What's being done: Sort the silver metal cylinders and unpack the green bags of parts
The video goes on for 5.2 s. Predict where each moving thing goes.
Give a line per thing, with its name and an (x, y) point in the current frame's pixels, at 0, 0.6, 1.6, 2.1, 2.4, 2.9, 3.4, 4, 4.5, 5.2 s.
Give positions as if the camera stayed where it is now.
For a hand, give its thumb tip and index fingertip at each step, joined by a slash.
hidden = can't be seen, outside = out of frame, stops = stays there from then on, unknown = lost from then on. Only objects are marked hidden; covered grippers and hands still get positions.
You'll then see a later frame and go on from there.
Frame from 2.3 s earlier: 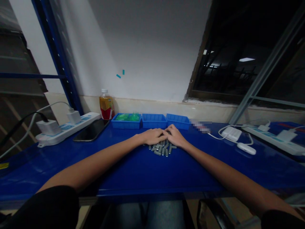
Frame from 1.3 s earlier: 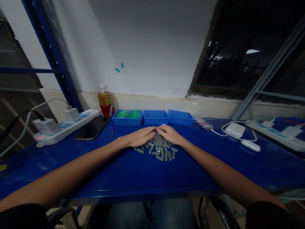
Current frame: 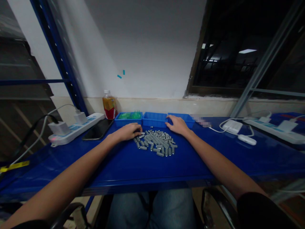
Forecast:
silver metal cylinder: hidden (141, 130) (143, 132) (143, 132) (145, 124) (151, 130) stops
left hand: (141, 133)/(141, 133) (140, 130)/(139, 129) (141, 131)/(141, 131) (141, 131)/(141, 130) (144, 125)/(143, 125) (150, 130)/(149, 133) (149, 131)/(149, 130) (150, 132)/(151, 130) stops
right hand: (166, 123)/(166, 118) (165, 124)/(165, 119) (165, 124)/(165, 121) (166, 124)/(165, 121) (165, 124)/(165, 116) (150, 133)/(153, 132) (150, 132)/(153, 133) (151, 131)/(153, 133) stops

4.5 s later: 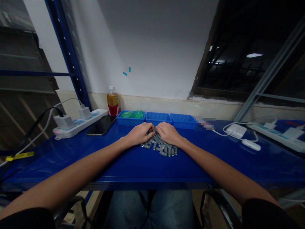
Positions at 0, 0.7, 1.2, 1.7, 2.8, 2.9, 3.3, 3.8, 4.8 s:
left hand: (154, 133)/(154, 131) (154, 131)/(154, 129) (153, 128)/(152, 129) (152, 127)/(152, 128) (153, 128)/(153, 123) (153, 129)/(153, 124) (151, 130)/(152, 128) (152, 129)/(153, 129) (150, 126)/(150, 128)
right hand: (156, 128)/(158, 132) (155, 129)/(157, 132) (155, 129)/(157, 130) (155, 130)/(155, 128) (155, 128)/(155, 129) (155, 128)/(155, 129) (155, 132)/(156, 133) (155, 131)/(155, 127) (159, 124)/(159, 125)

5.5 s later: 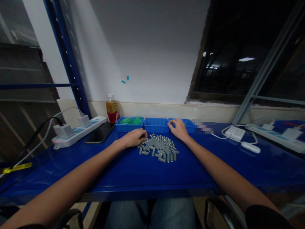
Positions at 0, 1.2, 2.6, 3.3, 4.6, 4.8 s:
pile of silver metal cylinders: (158, 148) (157, 151) (164, 150) (161, 154) (156, 151) (157, 151)
left hand: (146, 139)/(146, 138) (151, 140)/(153, 136) (162, 141)/(163, 140) (155, 142)/(158, 142) (152, 136)/(151, 137) (151, 136)/(152, 136)
right hand: (168, 124)/(169, 124) (153, 136)/(155, 138) (163, 122)/(159, 126) (150, 137)/(149, 133) (154, 137)/(156, 135) (153, 137)/(155, 136)

